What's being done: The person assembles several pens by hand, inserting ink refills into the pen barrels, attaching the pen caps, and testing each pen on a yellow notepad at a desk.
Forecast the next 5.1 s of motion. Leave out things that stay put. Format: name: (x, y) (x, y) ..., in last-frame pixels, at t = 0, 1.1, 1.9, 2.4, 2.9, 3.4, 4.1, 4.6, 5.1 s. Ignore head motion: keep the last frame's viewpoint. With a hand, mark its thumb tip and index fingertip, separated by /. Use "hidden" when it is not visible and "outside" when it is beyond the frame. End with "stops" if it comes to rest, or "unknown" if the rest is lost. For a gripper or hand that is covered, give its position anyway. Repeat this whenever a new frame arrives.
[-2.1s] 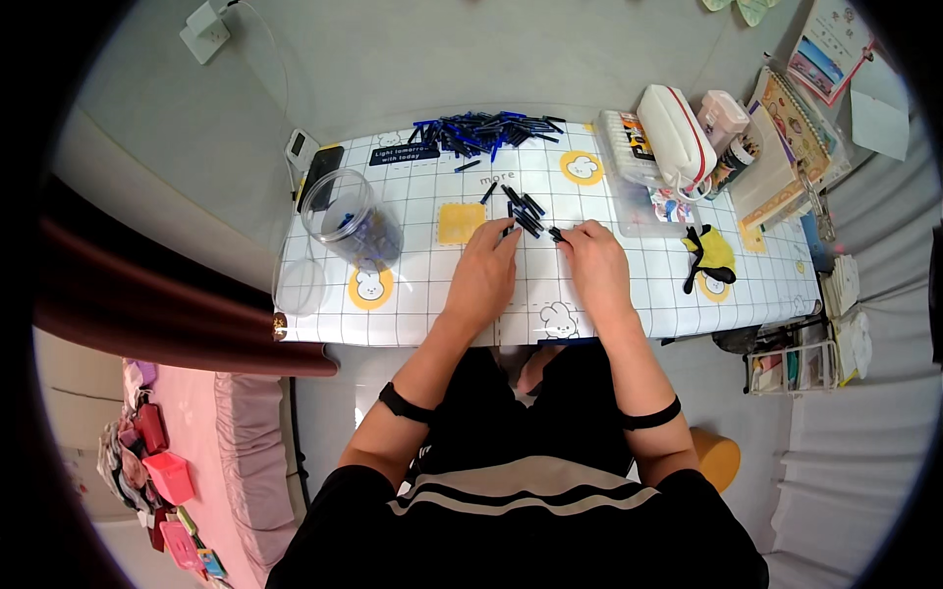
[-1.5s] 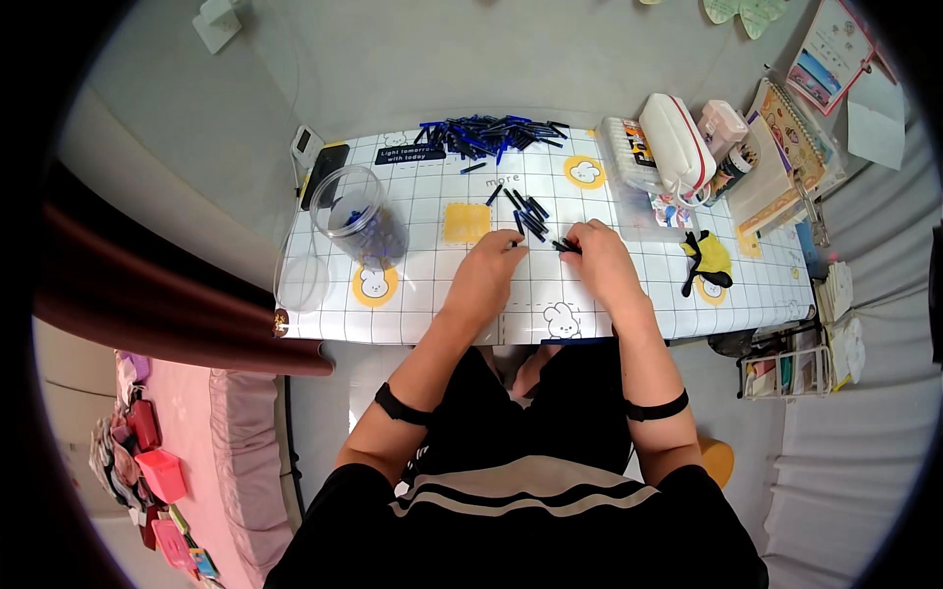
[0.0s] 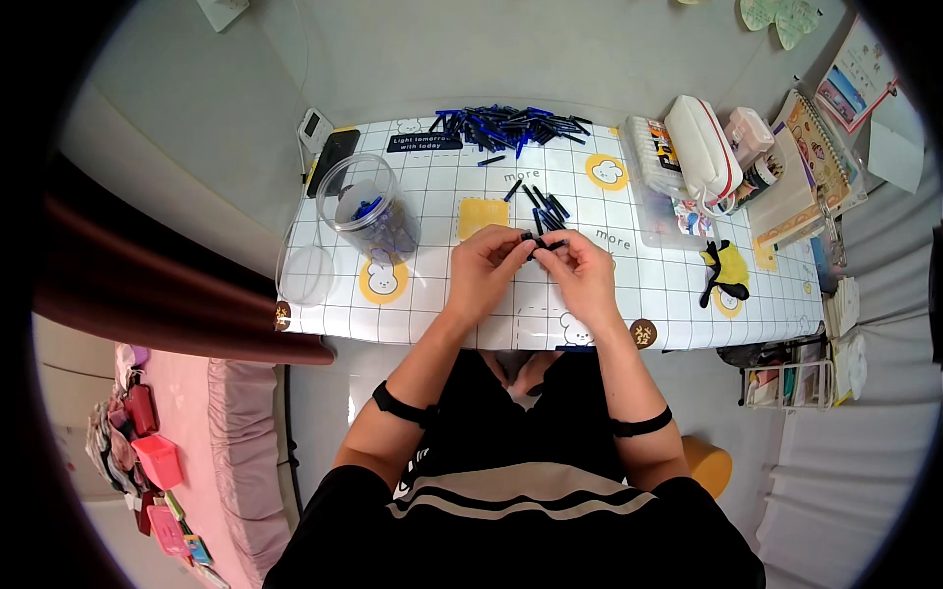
bunch of dark blue ink cartridges: (530, 240) (530, 250) (540, 252) (536, 244) (534, 252) (533, 251) (498, 245) (419, 174) (430, 193)
bunch of dark blue ink cartridges: (553, 244) (571, 236) (603, 289) hidden hidden hidden hidden hidden hidden
left hand: (554, 245)/(554, 237) (558, 256)/(551, 246) (569, 258)/(565, 245) (558, 252)/(558, 237) (553, 256)/(553, 241) (554, 256)/(553, 240) (519, 251)/(516, 226) (429, 177)/(426, 155) (439, 193)/(438, 179)
right hand: (564, 250)/(568, 240) (597, 232)/(595, 221) (626, 297)/(639, 293) (571, 250)/(574, 236) (569, 259)/(572, 244) (567, 256)/(568, 240) (540, 247)/(535, 226) (464, 167)/(459, 147) (469, 186)/(463, 171)

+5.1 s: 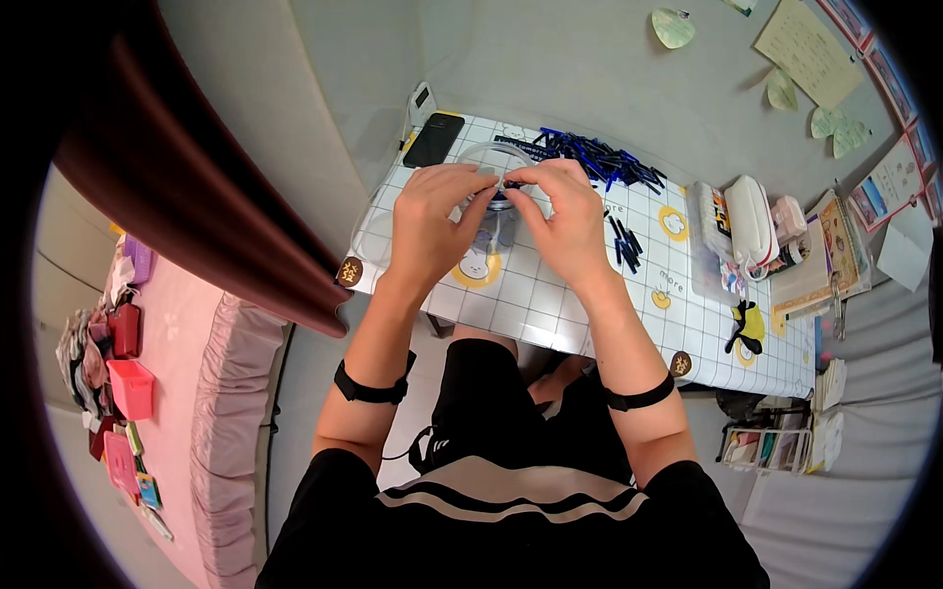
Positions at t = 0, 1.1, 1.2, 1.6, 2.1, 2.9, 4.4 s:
bunch of dark blue ink cartridges: hidden hidden hidden (571, 245) (560, 263) (569, 265) (555, 246)
left hand: (514, 187)/(518, 174) (572, 278)/(608, 249) (571, 279)/(604, 252) (585, 279)/(597, 260) (569, 272)/(580, 263) (569, 271)/(594, 257) (579, 274)/(588, 262)
right hand: (544, 189)/(543, 174) (622, 261)/(627, 240) (616, 263)/(620, 245) (616, 267)/(618, 256) (621, 266)/(622, 260) (612, 269)/(614, 262) (620, 279)/(616, 271)

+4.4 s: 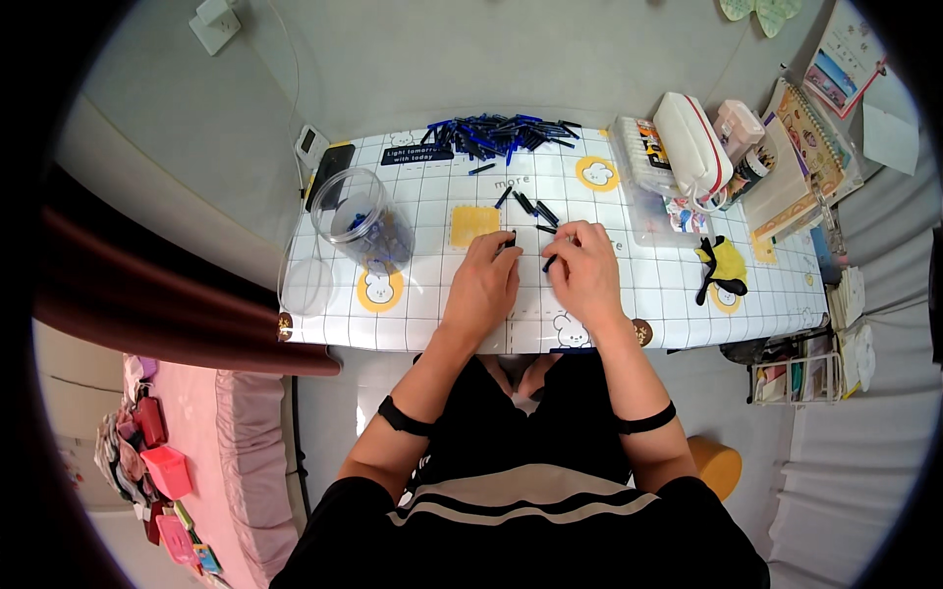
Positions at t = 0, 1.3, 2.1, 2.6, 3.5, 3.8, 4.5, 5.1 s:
bunch of dark blue ink cartridges: (508, 243) (536, 254) (536, 235) (532, 253) (531, 260) (530, 260) (535, 260) (524, 249)
left hand: (541, 263)/(546, 249) (551, 255)/(556, 246) (559, 244)/(556, 231) (552, 261)/(553, 241) (551, 263)/(551, 248) (552, 263)/(552, 248) (563, 261)/(557, 244) (559, 254)/(560, 241)
right hand: (585, 256)/(578, 249) (598, 230)/(595, 225) (569, 239)/(571, 227) (567, 256)/(573, 247) (565, 265)/(565, 245) (565, 262)/(564, 244) (566, 262)/(570, 230) (578, 249)/(590, 211)

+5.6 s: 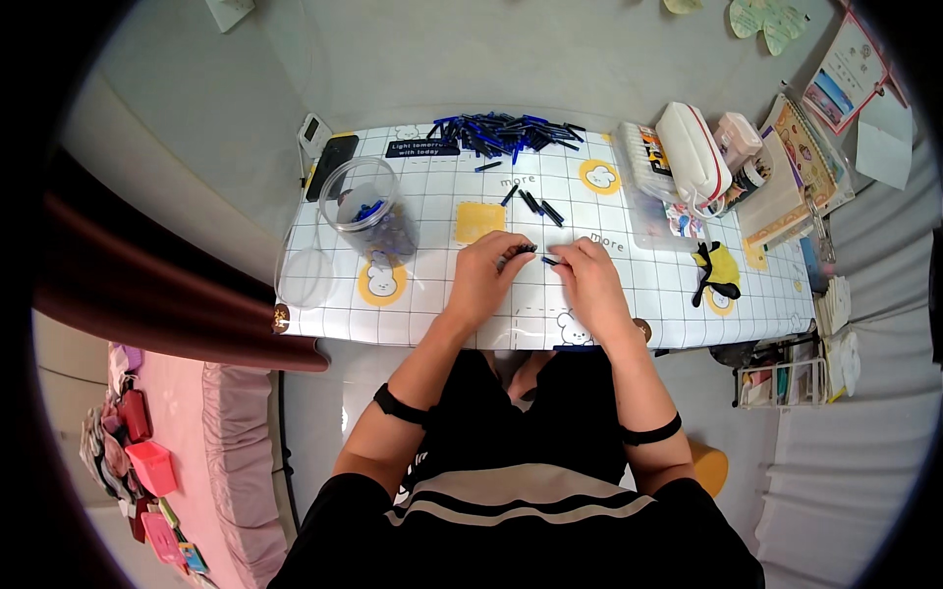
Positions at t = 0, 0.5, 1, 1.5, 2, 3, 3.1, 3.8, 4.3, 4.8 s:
bunch of dark blue ink cartridges: (523, 249) (525, 246) (524, 252) (522, 258) (525, 249) (415, 172) (415, 173) hidden hidden hidden
dark blue ink cartridge: (550, 261) (564, 238) hidden hidden hidden hidden hidden hidden hidden hidden
left hand: (555, 254)/(552, 241) (555, 253)/(549, 239) (549, 254)/(548, 241) (545, 262)/(541, 245) (546, 254)/(545, 240) (426, 178)/(425, 156) (425, 177)/(424, 156) (430, 181)/(426, 151) (549, 211)/(548, 154) (545, 235)/(535, 186)
right hand: (582, 268)/(578, 251) (584, 238)/(589, 232) (558, 260)/(563, 243) (554, 262)/(557, 247) (557, 253)/(560, 234) (450, 171)/(446, 152) (449, 171)/(446, 152) (464, 169)/(452, 150) (585, 190)/(599, 156) (553, 236)/(552, 209)

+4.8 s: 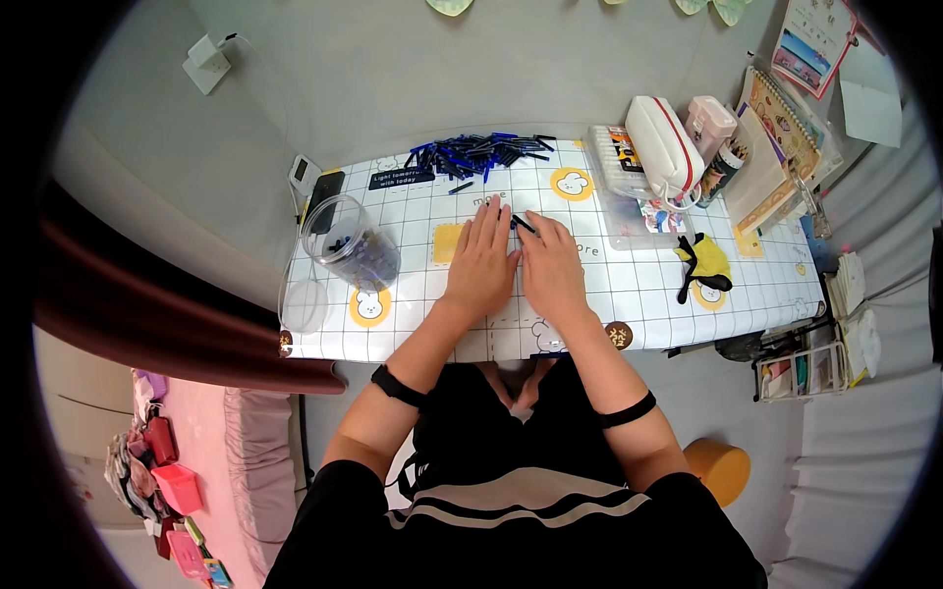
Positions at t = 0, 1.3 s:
dark blue ink cartridge: (525, 225) (528, 251)
left hand: (546, 249)/(531, 201) (517, 261)/(519, 252)
right hand: (553, 249)/(550, 222) (559, 248)/(561, 243)

